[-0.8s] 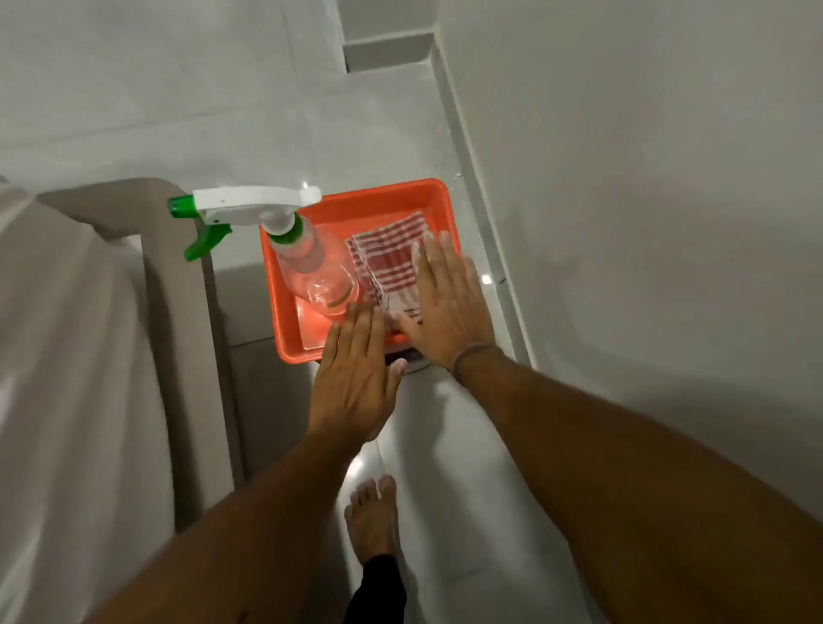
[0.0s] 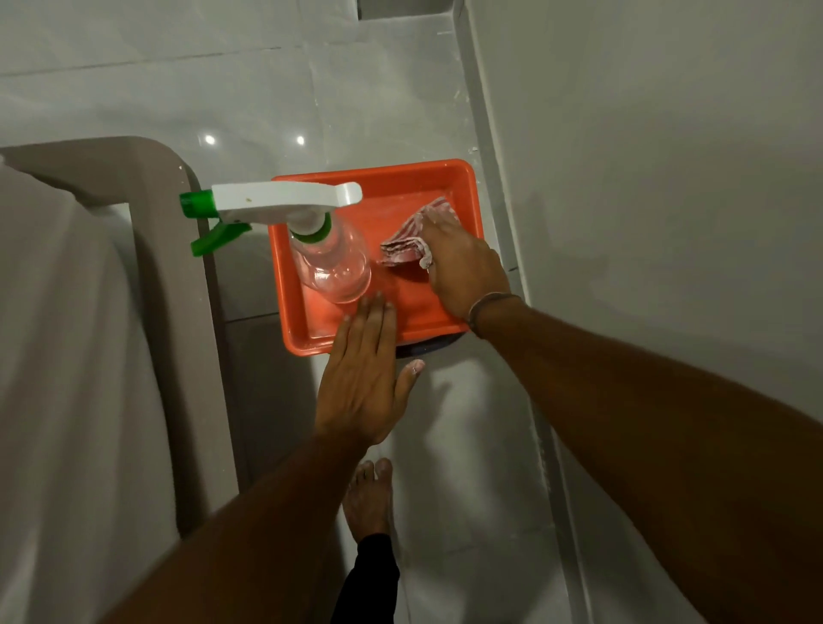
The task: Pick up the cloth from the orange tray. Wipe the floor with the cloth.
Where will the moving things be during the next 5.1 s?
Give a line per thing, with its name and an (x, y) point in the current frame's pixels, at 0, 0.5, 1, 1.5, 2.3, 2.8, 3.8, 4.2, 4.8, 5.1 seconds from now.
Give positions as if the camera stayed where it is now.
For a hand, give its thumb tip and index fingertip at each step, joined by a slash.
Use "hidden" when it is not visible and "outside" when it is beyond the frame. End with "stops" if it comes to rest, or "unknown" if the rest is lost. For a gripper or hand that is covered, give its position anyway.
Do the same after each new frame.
red and white checked cloth: (422, 237) (483, 489) (498, 444) (479, 445) (508, 430) (532, 554) (529, 535) (510, 435) (530, 531) (523, 501)
left hand: (417, 356)/(385, 303) (473, 544)/(433, 475) (459, 508)/(432, 467) (442, 474)/(427, 442) stops
right hand: (435, 254)/(423, 211) (499, 523)/(495, 474) (487, 473)/(496, 440) (464, 460)/(476, 428) (496, 441)/(511, 413) (518, 565)/(531, 535) (517, 545)/(527, 518) (498, 442)/(512, 416) (516, 540)/(527, 512) (507, 501)/(519, 472)

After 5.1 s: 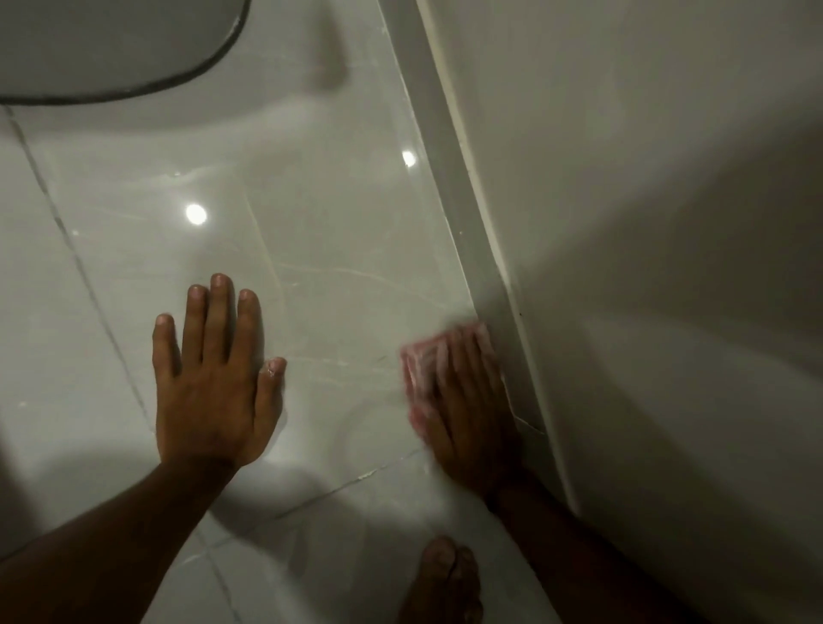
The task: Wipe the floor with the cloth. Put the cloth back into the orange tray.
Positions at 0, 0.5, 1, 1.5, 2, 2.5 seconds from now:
red and white checked cloth: (450, 376) (397, 237) (484, 484) outside hidden hidden
left hand: (269, 360)/(235, 295) (272, 361)/(236, 295) (301, 505)/(266, 423) unknown
right hand: (421, 381)/(438, 329) (344, 317)/(402, 207) (500, 519)/(485, 471) outside unknown

